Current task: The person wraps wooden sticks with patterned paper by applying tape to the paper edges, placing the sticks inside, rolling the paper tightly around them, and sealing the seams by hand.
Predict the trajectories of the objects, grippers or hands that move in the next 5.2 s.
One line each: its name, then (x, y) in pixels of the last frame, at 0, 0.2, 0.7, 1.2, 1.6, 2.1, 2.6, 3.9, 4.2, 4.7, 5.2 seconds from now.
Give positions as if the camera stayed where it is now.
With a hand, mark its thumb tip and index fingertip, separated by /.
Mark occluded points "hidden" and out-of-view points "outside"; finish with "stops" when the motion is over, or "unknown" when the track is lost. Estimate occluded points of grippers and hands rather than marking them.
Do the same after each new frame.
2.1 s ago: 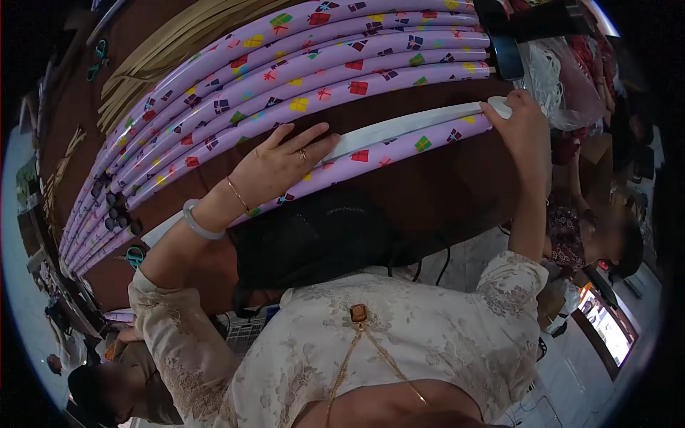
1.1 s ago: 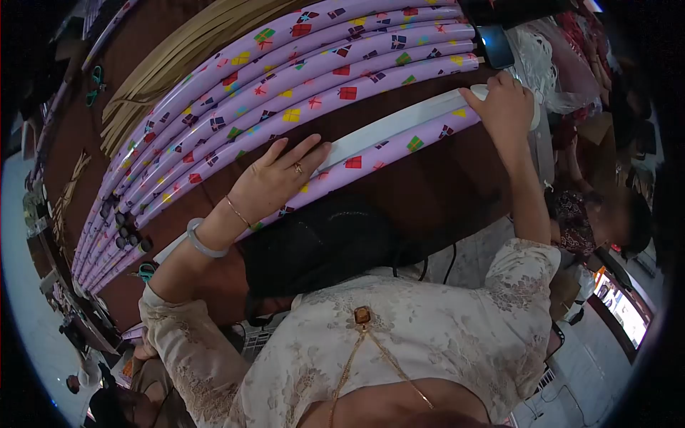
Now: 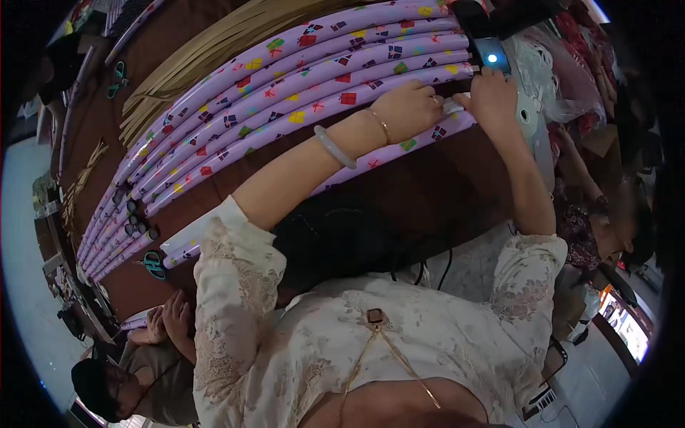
long purple gift-patterned paper roll: (334, 178) (328, 176) (322, 175) (321, 174) (324, 173) (324, 171) (313, 170) (334, 160) (343, 158) (353, 151) (355, 147)
white tape roll: (471, 98) (468, 97) (488, 91) (483, 89) (485, 90) (488, 92) (475, 96) (487, 111) stops
left hand: (425, 119)/(435, 113) (438, 112)/(442, 109) (437, 115)/(446, 109) (441, 113)/(449, 109) (443, 114)/(451, 109) (360, 137)/(375, 128) (287, 192)/(287, 174) (292, 195)/(281, 181) stops
right hand: (460, 97)/(481, 87) (463, 96)/(479, 87) (471, 99)/(497, 95) (469, 86)/(491, 75) (473, 81)/(492, 82) (483, 87)/(489, 83) (477, 105)/(483, 99) (391, 123)/(401, 117) (383, 121)/(395, 117) (392, 121)/(407, 120) (313, 159)/(330, 149)

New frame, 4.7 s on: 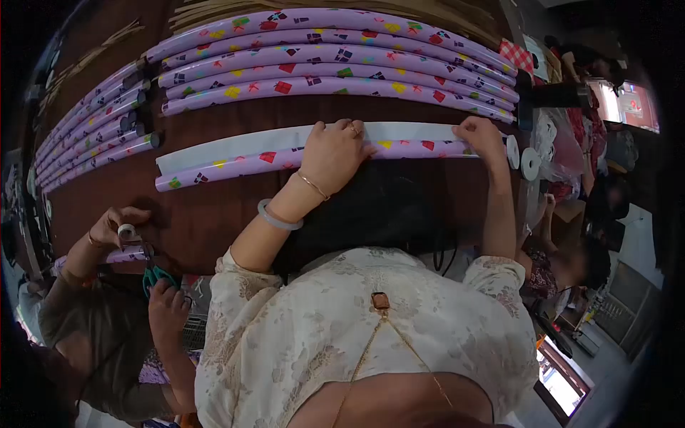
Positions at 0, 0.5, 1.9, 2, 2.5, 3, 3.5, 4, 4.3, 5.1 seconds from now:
long purple gift-patterned paper roll: (372, 146) (377, 143) (371, 138) (369, 136) (353, 131) stops
teal-handled scissors: (154, 272) (154, 272) (154, 272) (154, 272) (154, 272) (134, 198) (461, 188) (513, 216) (523, 210) (518, 208)
left hand: (371, 150)/(358, 131) (372, 151)/(357, 135) (369, 149)/(360, 134) (369, 147)/(360, 132) (230, 142)/(212, 141) (134, 222)/(122, 224) (430, 184)/(420, 168) (514, 225)/(516, 211) (509, 129)/(512, 126) (501, 131)/(501, 129)
right hand: (454, 129)/(461, 133) (398, 128)/(409, 127) (510, 149)/(516, 155) (512, 164)/(514, 169) (515, 183)/(514, 184) (493, 187)/(493, 186) (437, 235)/(459, 226) (496, 225)/(520, 214) (520, 218)/(531, 212) (514, 158)/(523, 151)

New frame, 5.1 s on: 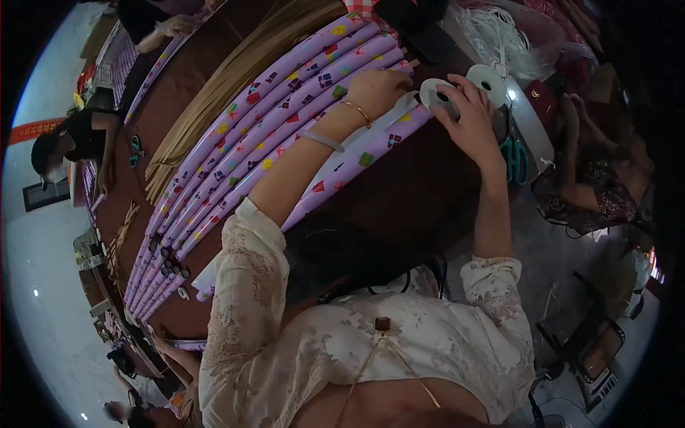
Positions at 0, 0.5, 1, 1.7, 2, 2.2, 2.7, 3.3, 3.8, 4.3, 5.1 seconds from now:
left hand: (405, 90)/(407, 87) (404, 87)/(401, 79) (404, 91)/(404, 74) (408, 96)/(406, 80) (410, 95)/(408, 77) (410, 95)/(411, 79) (409, 94)/(409, 76) (411, 94)/(404, 79) (412, 97)/(409, 80) (410, 92)/(413, 73) (408, 97)/(406, 78)
right hand: (439, 108)/(444, 89) (424, 90)/(422, 83) (425, 97)/(421, 90) (428, 99)/(423, 94) (429, 100)/(424, 95) (429, 101)/(423, 95) (429, 104)/(423, 98) (428, 106)/(421, 99) stops

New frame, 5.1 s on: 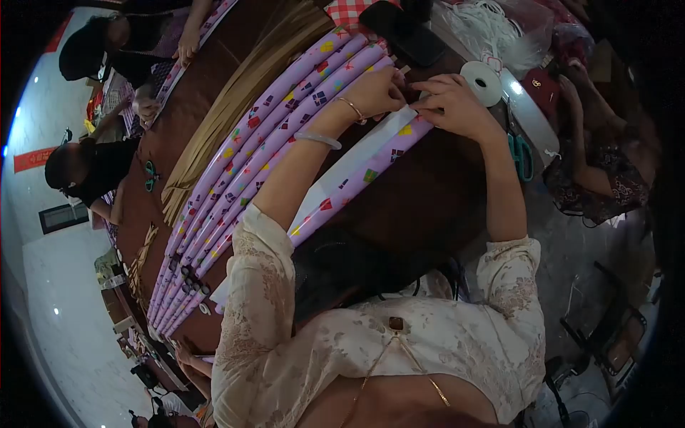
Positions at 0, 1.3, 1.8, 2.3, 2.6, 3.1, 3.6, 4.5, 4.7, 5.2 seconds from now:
white tape roll: hidden (422, 96) (423, 98) (432, 100) (439, 105) (427, 92) (430, 80) (416, 79) (418, 81) (427, 90)
teal-handled scissors: (517, 146) (517, 146) (517, 146) (517, 146) (517, 146) (513, 143) (508, 140) (475, 114) (465, 112) (469, 119)
left hand: (402, 106)/(398, 86) (404, 105)/(400, 86) (402, 101)/(395, 83) (398, 105)/(402, 77) (404, 115)/(405, 102) (418, 109)/(415, 90) (418, 95)/(413, 88) (408, 93)/(402, 84) (411, 94)/(406, 86) (418, 102)/(417, 99)
right hand: (426, 114)/(417, 106) (426, 113)/(419, 102) (423, 114)/(420, 100) (430, 111)/(420, 78) (447, 128)/(444, 106) (430, 103)/(430, 89) (509, 161)/(524, 154) (478, 141)/(487, 115) (468, 129)/(481, 119) (472, 136)/(477, 117)

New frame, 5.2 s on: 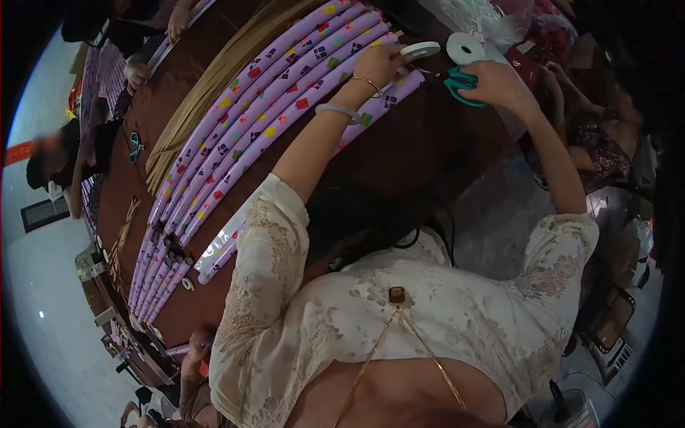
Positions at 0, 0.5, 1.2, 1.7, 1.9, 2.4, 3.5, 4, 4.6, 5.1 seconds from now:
long purple gift-patterned paper roll: (316, 156) (316, 159) (315, 154) (312, 154) (312, 154) (311, 153) (310, 153) (297, 154) (310, 150) (310, 151)
white tape roll: (420, 49) (416, 46) (410, 40) (410, 40) (411, 40) (410, 40) (410, 41) (406, 29) (409, 34) (417, 38)
teal-handled scissors: (456, 81) (454, 75) (450, 80) (448, 81) (447, 81) (443, 79) (452, 81) (456, 99) (429, 122) (434, 122)
left hand: (412, 58)/(411, 58) (416, 63)/(398, 64) (413, 55)/(395, 58) (414, 53)/(395, 58) (413, 53)/(395, 59) (411, 53)/(395, 59) (403, 49)/(398, 59) (399, 37)/(402, 49) (403, 42)/(398, 53) (409, 48)/(399, 53)
right hand: (461, 89)/(464, 75) (466, 80)/(466, 64) (457, 87)/(456, 70) (457, 91)/(455, 74) (459, 90)/(456, 75) (452, 87)/(454, 78) (443, 85)/(459, 97) (461, 106)/(471, 101) (448, 116)/(438, 103) (404, 92)/(391, 72)

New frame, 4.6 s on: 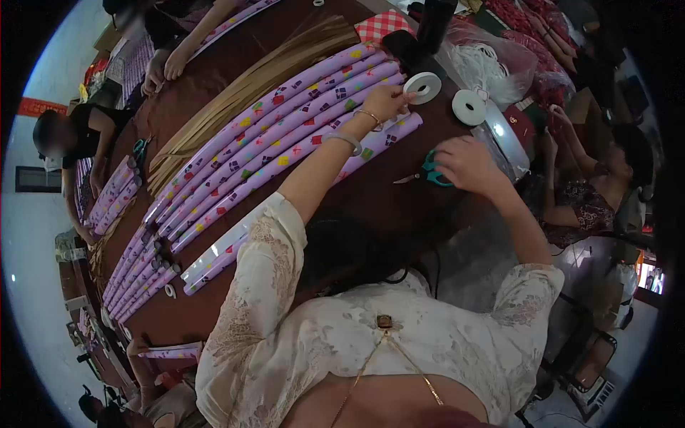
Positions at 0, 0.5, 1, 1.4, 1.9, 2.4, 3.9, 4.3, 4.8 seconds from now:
long purple gift-patterned paper roll: (317, 182) (317, 183) (323, 187) (319, 178) (304, 199) (304, 199) (281, 216) (302, 197) (305, 185)
white tape roll: (422, 88) (428, 93) (422, 83) (370, 79) (471, 149) (465, 153) (465, 153) (465, 153) hidden
teal-handled scissors: (430, 170) (436, 171) (436, 171) (436, 171) (444, 196) (444, 203) (183, 316) stops
left hand: (416, 95)/(409, 104) (419, 101)/(410, 104) (415, 89)/(409, 96) (353, 89)/(367, 98) (455, 153)/(459, 144) (400, 235)/(404, 217) (218, 277)/(197, 267) (242, 252)/(232, 241) (245, 246)/(232, 234)
right hand: (446, 167)/(438, 154) (409, 140)/(400, 121) (406, 142)/(400, 123) (423, 137)/(413, 119) (449, 204)/(448, 190) (449, 211)/(454, 194) (374, 169)/(363, 152) (374, 166)/(365, 149) (379, 156)/(372, 138)

